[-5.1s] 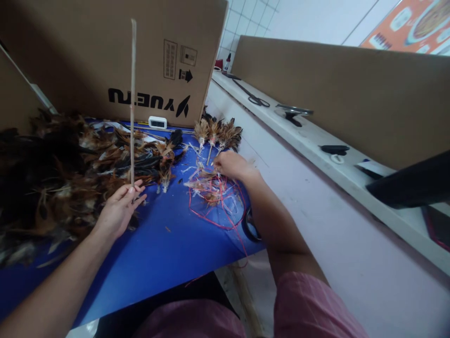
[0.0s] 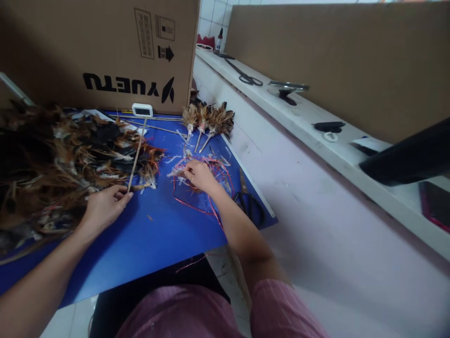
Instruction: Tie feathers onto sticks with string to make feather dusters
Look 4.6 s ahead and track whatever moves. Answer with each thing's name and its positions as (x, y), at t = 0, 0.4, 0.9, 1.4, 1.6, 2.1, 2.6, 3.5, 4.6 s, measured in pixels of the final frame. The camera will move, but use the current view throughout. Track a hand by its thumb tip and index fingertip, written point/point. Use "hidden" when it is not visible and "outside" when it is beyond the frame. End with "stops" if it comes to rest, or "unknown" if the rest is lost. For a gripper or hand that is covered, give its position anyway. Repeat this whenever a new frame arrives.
tangle of red string: (205, 183) (204, 180) (207, 178) (200, 179) (198, 180) (197, 180) (192, 178) stops
pale fluffy feather tuft: hidden (174, 176) (169, 185) (150, 177) (163, 182) (157, 181) (155, 180) (150, 176) (150, 175)
left hand: (132, 194)/(128, 192) (134, 191)/(128, 185) (162, 188)/(163, 190) (153, 180)/(149, 183) (164, 187)/(165, 191) (160, 186)/(159, 189) (158, 185)/(156, 187) (154, 182)/(152, 184) (154, 182)/(152, 184)
right hand: (187, 171)/(185, 174) (185, 173)/(183, 175) (182, 176)/(179, 177) (181, 176)/(180, 171) (174, 184)/(173, 178) (181, 177)/(180, 173) (192, 167)/(191, 164) (203, 160)/(202, 158) (196, 163)/(193, 165)

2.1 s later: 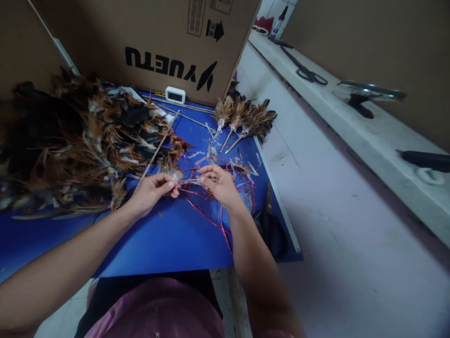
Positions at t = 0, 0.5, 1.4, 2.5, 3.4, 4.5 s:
tangle of red string: (218, 186) (213, 181) (213, 180) (209, 181) (212, 182) (214, 181)
pale fluffy feather tuft: (174, 177) (173, 175) (168, 170) (168, 168) (158, 161) (168, 169)
left hand: (177, 183)/(175, 185) (175, 182)/(172, 182) (171, 178)/(168, 178) (171, 178)/(168, 178) (160, 169)/(157, 168) (169, 179)/(167, 179)
right hand: (200, 178)/(200, 173) (215, 168)/(215, 165) (229, 163)/(229, 161) (221, 166)/(216, 166) (217, 192)/(214, 192) (202, 192)/(198, 193)

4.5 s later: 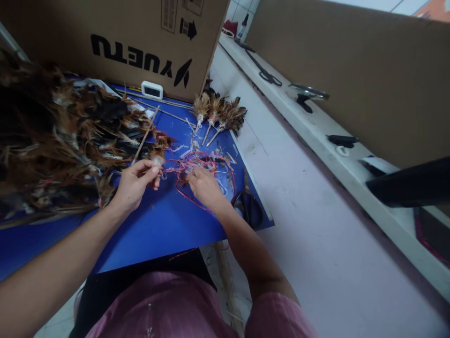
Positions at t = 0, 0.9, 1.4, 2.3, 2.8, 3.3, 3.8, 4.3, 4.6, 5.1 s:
tangle of red string: (200, 171) (201, 175) (201, 175) (201, 175) (201, 175) (201, 175) (186, 179) (184, 155) (180, 144) (172, 146)
pale fluffy feather tuft: (158, 161) (175, 173) (177, 178) (137, 147) (108, 141) (112, 145) (116, 149) (137, 158) (135, 156) (121, 146)
black feather: hidden hidden (219, 168) (222, 164) (245, 166) (210, 162) (210, 173) hidden hidden hidden
left hand: (161, 170)/(158, 171) (175, 183)/(172, 184) (179, 189)/(175, 189) (146, 159)/(140, 157) (116, 152)/(112, 150) unknown
right hand: (190, 182)/(187, 183) (183, 176)/(185, 176) (181, 176)/(181, 177) (230, 163)/(226, 164) (262, 163)/(250, 163) (220, 157)/(218, 154) (205, 189)/(200, 189) (189, 123)/(185, 125) (184, 104)/(181, 105) (187, 176)/(199, 177)

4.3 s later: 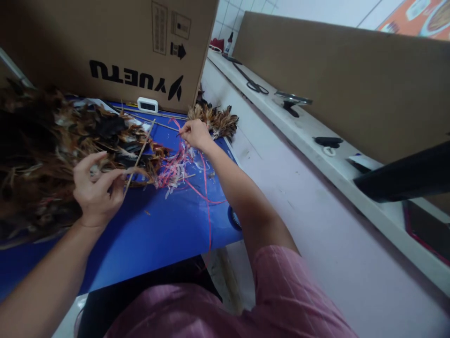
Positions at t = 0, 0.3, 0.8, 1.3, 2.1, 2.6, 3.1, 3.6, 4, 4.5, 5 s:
wooden stick: (139, 158) (139, 158) (139, 158) (139, 158) (139, 158) (139, 158) (139, 158) (139, 158) (139, 158) (139, 158) (130, 169)
tangle of red string: (180, 164) (176, 154) (168, 157) (171, 161) (174, 160) (177, 154) (176, 154) (184, 154) (188, 152) stops
pale fluffy feather tuft: (135, 171) (133, 169) (120, 161) (110, 160) (141, 174) (144, 175) (153, 179) (188, 168) (195, 168) hidden hidden
golden-brown feather: hidden hidden hidden hidden hidden hidden hidden hidden (162, 166) (162, 166) (163, 157)
left hand: (126, 176)/(124, 175) (123, 175)/(124, 172) (117, 170)/(118, 169) (112, 170)/(112, 170) (136, 179)/(137, 178) (137, 180)/(139, 179) (149, 186)/(150, 186) (182, 173)/(184, 173) (190, 171)/(193, 170) (152, 206)/(160, 200) (94, 216)/(103, 205)
right hand: (184, 134)/(180, 136) (178, 117)/(175, 118) (184, 184)/(196, 185) (189, 197)/(192, 201) (199, 172)/(200, 173) (196, 110)/(195, 114) (222, 166)/(223, 165) (212, 162)/(205, 161) (220, 176)/(215, 173) (186, 184)/(181, 181) (167, 165)/(166, 166)

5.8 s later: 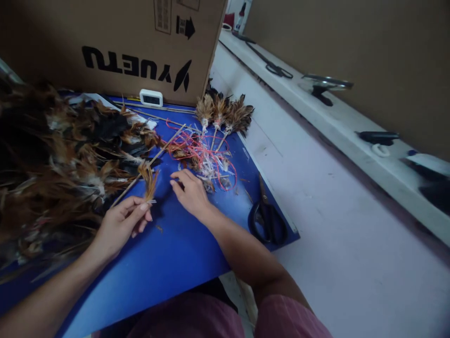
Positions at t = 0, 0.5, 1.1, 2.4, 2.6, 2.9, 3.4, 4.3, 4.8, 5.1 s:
tangle of red string: (200, 153) (200, 153) (200, 153) (200, 150) (197, 143) (203, 141) (206, 147) (198, 149) (206, 150) (205, 147)
black feather: hidden (197, 163) (195, 164) (147, 170) (147, 170) (147, 171) (149, 175) (153, 175) (158, 177) (165, 184)
golden-brown feather: (149, 181) (143, 179) (140, 183) (131, 181) (132, 180) stops
reddish-brown feather: (179, 153) (179, 153) (179, 153) (181, 144) (186, 139) (204, 138) (207, 151) (202, 158) (217, 159) (210, 159)
left hand: (151, 204)/(149, 213) (147, 204)/(147, 209) (149, 205)/(144, 207) (143, 203)/(139, 204) (143, 203)/(139, 204) (143, 204)/(140, 203) (142, 203)/(141, 204) (148, 200)/(147, 199) (149, 200)/(143, 195) (152, 201)/(142, 193)
right hand: (174, 181)/(172, 180) (201, 168)/(199, 168) (183, 171)/(187, 171) (182, 152)/(184, 155) (191, 142)/(190, 147) (207, 140)/(205, 141) (224, 151)/(220, 149) (204, 153)/(203, 156) (232, 150)/(229, 148) (213, 153)/(212, 154)

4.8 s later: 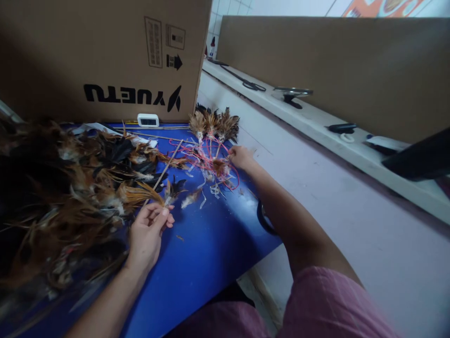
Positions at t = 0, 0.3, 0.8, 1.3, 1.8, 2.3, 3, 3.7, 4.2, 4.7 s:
tangle of red string: (207, 160) (208, 157) (211, 163) (223, 167) (227, 169) (218, 168) (212, 174) stops
black feather: (175, 189) (182, 194) (178, 192) (176, 189) (196, 188) (214, 195) (201, 201) hidden hidden hidden
golden-brown feather: (154, 194) (155, 193) (156, 196) (157, 195) (183, 194) (194, 194) (174, 199) hidden hidden hidden
reddish-brown feather: (219, 166) (214, 166) (226, 159) (211, 182) (203, 201) (210, 207) (197, 211) hidden hidden hidden
bunch of dark feathers: hidden hidden hidden hidden hidden hidden outside (2, 266) outside outside
left hand: (171, 211)/(162, 208) (174, 211)/(161, 206) (176, 213)/(164, 206) (178, 214)/(166, 209) (196, 208)/(189, 206) (209, 213)/(204, 212) (192, 220)/(184, 220) (39, 271)/outside outside outside
right hand: (231, 156)/(228, 155) (217, 160)/(215, 162) (228, 153)/(225, 152) (225, 181)/(224, 177) (219, 196)/(214, 192) (220, 198)/(216, 190) (217, 197)/(214, 191) (212, 205)/(210, 202) (211, 208)/(208, 204) (211, 208)/(208, 206)

